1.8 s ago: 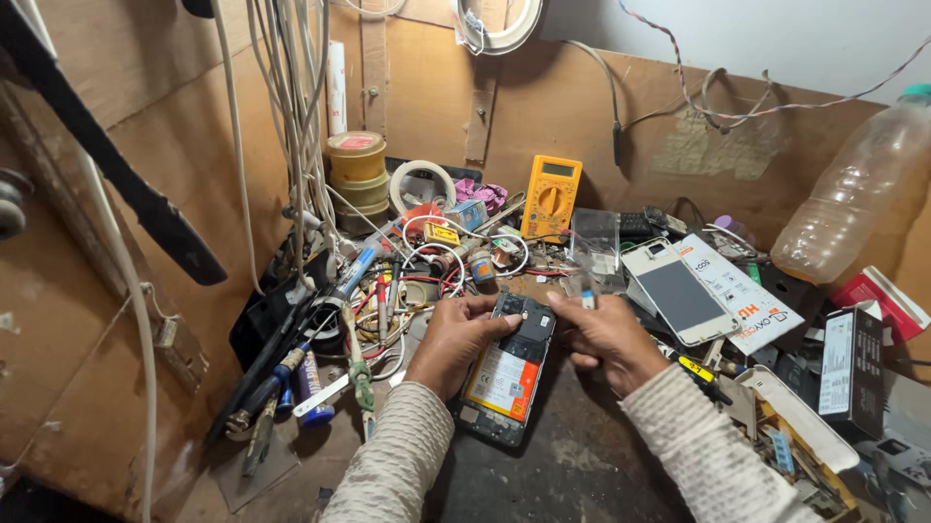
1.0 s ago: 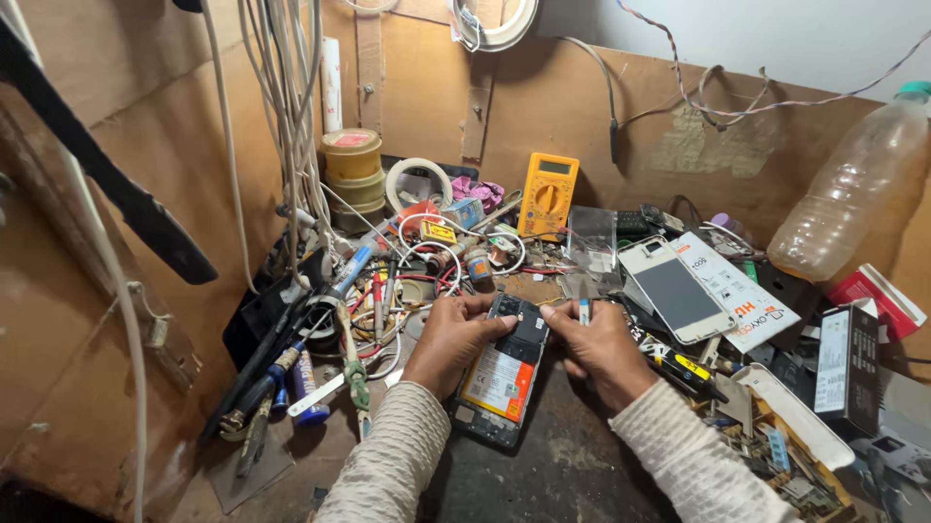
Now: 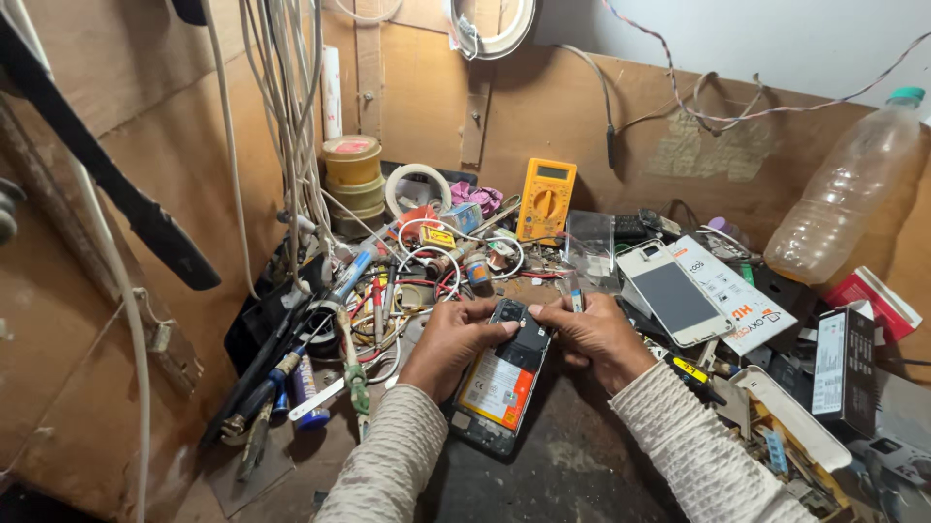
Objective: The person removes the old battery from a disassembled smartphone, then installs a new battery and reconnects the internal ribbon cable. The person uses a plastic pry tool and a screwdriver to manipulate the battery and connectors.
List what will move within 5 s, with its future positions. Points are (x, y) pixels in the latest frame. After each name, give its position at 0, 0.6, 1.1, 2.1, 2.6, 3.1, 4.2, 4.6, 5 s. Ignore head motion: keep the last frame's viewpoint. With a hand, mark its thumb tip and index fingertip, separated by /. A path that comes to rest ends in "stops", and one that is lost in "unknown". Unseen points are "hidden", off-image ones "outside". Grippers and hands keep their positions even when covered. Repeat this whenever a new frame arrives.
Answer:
opened smartphone with orange battery: (500, 378) (500, 384) (501, 383) (491, 394) (494, 393) (493, 393) (519, 347) (482, 351) (486, 385)
small blue, white and yellow glue tube: (577, 304) (571, 303) (590, 314) (569, 308) (573, 307) (586, 317) (607, 381) (631, 384) (642, 341)
left hand: (514, 328)/(522, 311) (514, 336)/(522, 320) (515, 334)/(523, 321) (516, 340)/(523, 318) (518, 341)/(524, 318) (519, 344)/(526, 322) (513, 304)/(504, 287) (495, 310)/(492, 287) (509, 348)/(511, 333)
right hand: (538, 309)/(546, 322) (531, 308)/(545, 321) (560, 308)/(559, 327) (529, 316)/(536, 329) (533, 322)/(547, 330) (551, 310)/(545, 331) (569, 366)/(564, 386) (614, 351)/(584, 355) (649, 333)/(618, 346)

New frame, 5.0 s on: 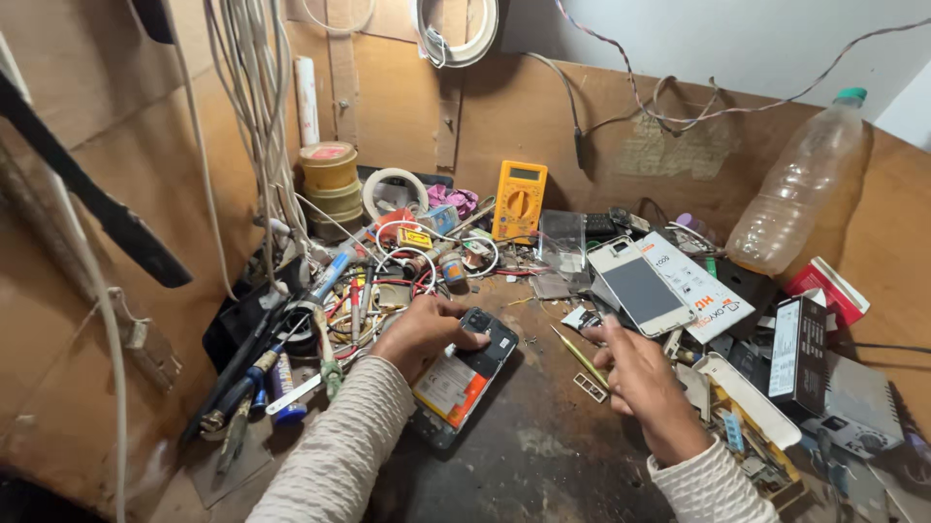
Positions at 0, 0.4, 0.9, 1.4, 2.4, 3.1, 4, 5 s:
small blue, white and yellow glue tube: (607, 331) (598, 329) (576, 339) stops
thin yellow screwdriver with black cap: (580, 356) (580, 356) (580, 356) (583, 350) (573, 332) (563, 327) (523, 311) (528, 312)
right hand: (612, 324)/(586, 337) (601, 325)/(603, 314) (586, 357)/(601, 352) (594, 371)/(611, 370) (548, 339)/(562, 340) (542, 331)/(561, 345) (500, 317)/(501, 322) (498, 319)/(500, 318)

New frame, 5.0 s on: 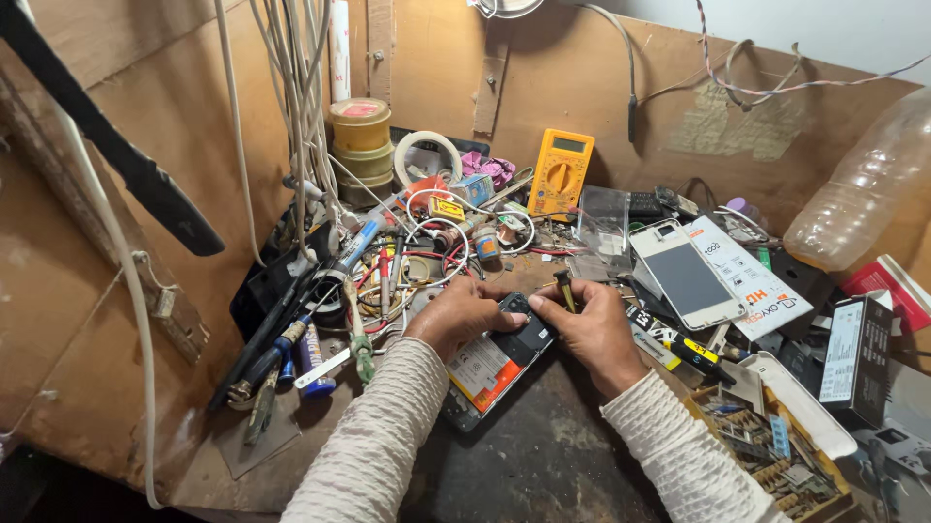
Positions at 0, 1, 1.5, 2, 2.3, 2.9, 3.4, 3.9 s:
thin yellow screwdriver with black cap: (569, 296) (556, 297) (550, 295) (581, 285) (629, 261) (604, 267) (586, 279) (578, 285)
right hand: (536, 301)/(536, 299) (536, 298)/(550, 296) (535, 299)/(551, 291) (559, 276)/(565, 282) (633, 236)/(610, 241) (592, 272)/(643, 229) (578, 283)/(617, 236) (572, 285)/(606, 238)

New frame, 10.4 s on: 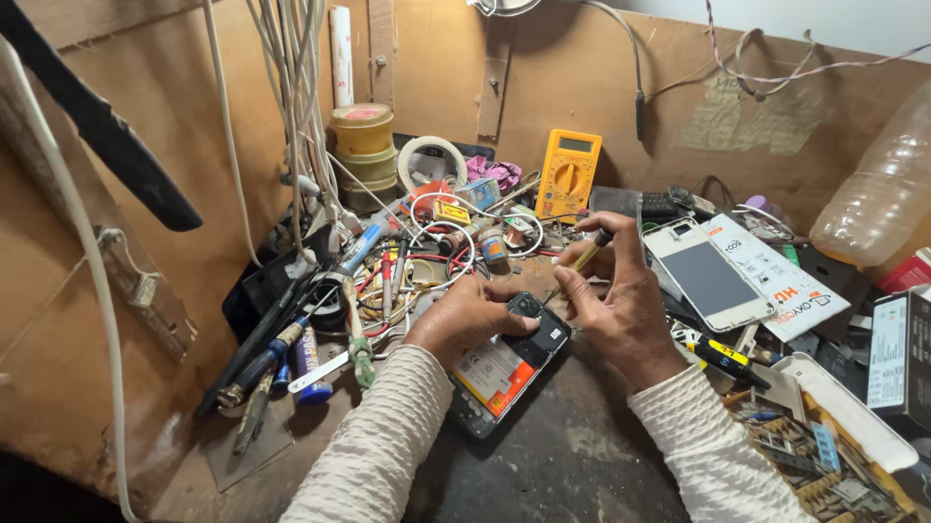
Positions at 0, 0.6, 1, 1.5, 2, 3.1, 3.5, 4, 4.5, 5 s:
thin yellow screwdriver with black cap: (579, 263) (581, 265) (580, 261) (578, 263) (578, 263) (625, 275) (605, 306) (600, 309) (596, 311) (613, 306)
right hand: (554, 266)/(584, 224) (554, 270)/(581, 238) (552, 272)/(577, 230) (553, 274)/(576, 232) (554, 274)/(579, 232) (612, 259)/(608, 262) (579, 321)/(595, 304) (575, 324)/(592, 320) (581, 316)/(596, 319) (594, 316)/(602, 305)

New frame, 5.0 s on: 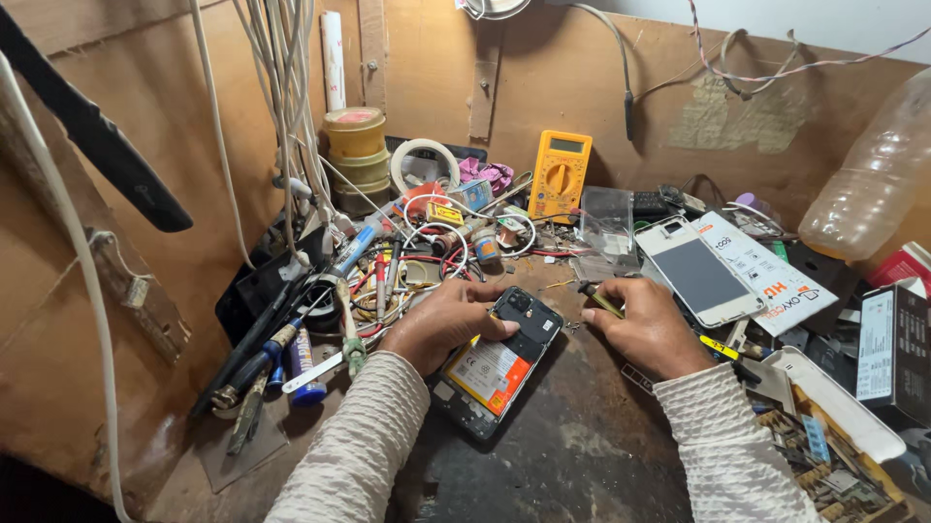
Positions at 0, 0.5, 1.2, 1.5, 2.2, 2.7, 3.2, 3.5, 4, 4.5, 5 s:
thin yellow screwdriver with black cap: (605, 304) (597, 312) (603, 302) (600, 304) (552, 278) (526, 285) (526, 290) (536, 287) (537, 285) (526, 290) (608, 291)
left hand: (513, 333)/(523, 298) (511, 332)/(524, 301) (511, 332)/(526, 295) (509, 332)/(512, 319) (522, 337)/(525, 322) (518, 336)/(529, 314) (516, 336)/(527, 315) (517, 337)/(526, 314) (517, 337)/(526, 312) (517, 337)/(529, 316) (519, 336)/(521, 322)
right hand: (586, 313)/(594, 303) (576, 317)/(588, 307) (583, 308)/(595, 304) (574, 312)/(591, 306) (533, 286)/(540, 290) (521, 303)/(520, 295) (520, 310)/(519, 301) (519, 306)/(523, 302) (513, 311)/(519, 305) (512, 313)/(515, 298) (584, 306)/(593, 301)

